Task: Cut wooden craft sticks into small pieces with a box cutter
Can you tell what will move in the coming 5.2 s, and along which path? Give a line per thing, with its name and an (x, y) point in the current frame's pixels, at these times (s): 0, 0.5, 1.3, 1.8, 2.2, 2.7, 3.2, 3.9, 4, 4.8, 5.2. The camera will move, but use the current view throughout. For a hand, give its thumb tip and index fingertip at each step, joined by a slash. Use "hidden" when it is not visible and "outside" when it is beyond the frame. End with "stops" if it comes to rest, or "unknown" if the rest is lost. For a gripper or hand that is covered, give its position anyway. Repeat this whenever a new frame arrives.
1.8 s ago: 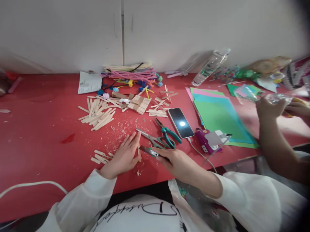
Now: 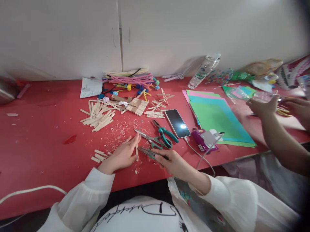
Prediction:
green box cutter: (153, 155) (157, 160) (159, 160) (153, 159) (154, 160) (152, 159) (152, 160) (150, 158) (150, 157) (154, 159) (153, 159)
left hand: (137, 154)/(141, 132) (136, 150)/(140, 135) (137, 143)/(137, 147) (139, 158)/(139, 139) (139, 152)/(137, 137) (143, 152)/(137, 137) stops
right hand: (155, 155)/(149, 151) (159, 162)/(153, 152) (161, 163)/(155, 153) (156, 162)/(150, 152) (157, 164)/(151, 152) (156, 164)/(149, 152) (157, 165)/(149, 153) (159, 172)/(146, 155) (158, 170)/(146, 155) (155, 158)/(150, 153) (157, 164)/(150, 154)

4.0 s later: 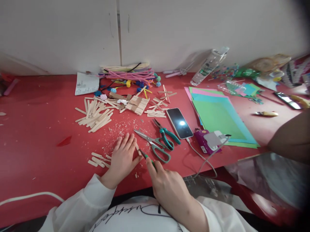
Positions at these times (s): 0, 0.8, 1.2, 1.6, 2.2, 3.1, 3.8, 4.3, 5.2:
right hand: (160, 176)/(147, 158) (157, 162)/(150, 156) (158, 169)/(151, 157) (156, 169)/(149, 157) (159, 171)/(147, 155) (155, 162)/(151, 153) (155, 168)/(149, 156) (158, 169)/(147, 154) (155, 165)/(148, 155)

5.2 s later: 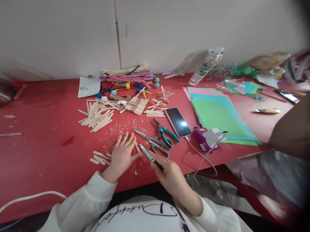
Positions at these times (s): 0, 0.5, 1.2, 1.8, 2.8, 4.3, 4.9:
green box cutter: (153, 160) (149, 156) (154, 160) (157, 161) (150, 161) (146, 155) (152, 156)
left hand: (141, 152)/(136, 137) (142, 151)/(136, 137) (138, 149)/(134, 139) (134, 151)/(130, 157) unknown
right hand: (154, 162)/(147, 153) (156, 167)/(146, 153) (158, 165)/(151, 153) (161, 166)/(154, 155) (153, 166)/(146, 154) (154, 169)/(143, 154) (153, 159)/(149, 150)

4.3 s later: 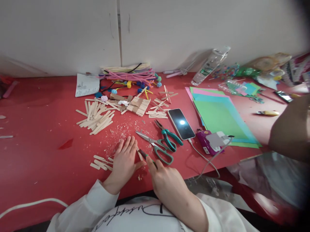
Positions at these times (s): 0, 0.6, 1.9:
green box cutter: (150, 160) (157, 161) (137, 142)
left hand: (147, 158)/(137, 141) (145, 160)/(136, 141) (115, 120)/(115, 117)
right hand: (159, 175)/(147, 158) (159, 166)/(153, 154) (141, 143)/(137, 137)

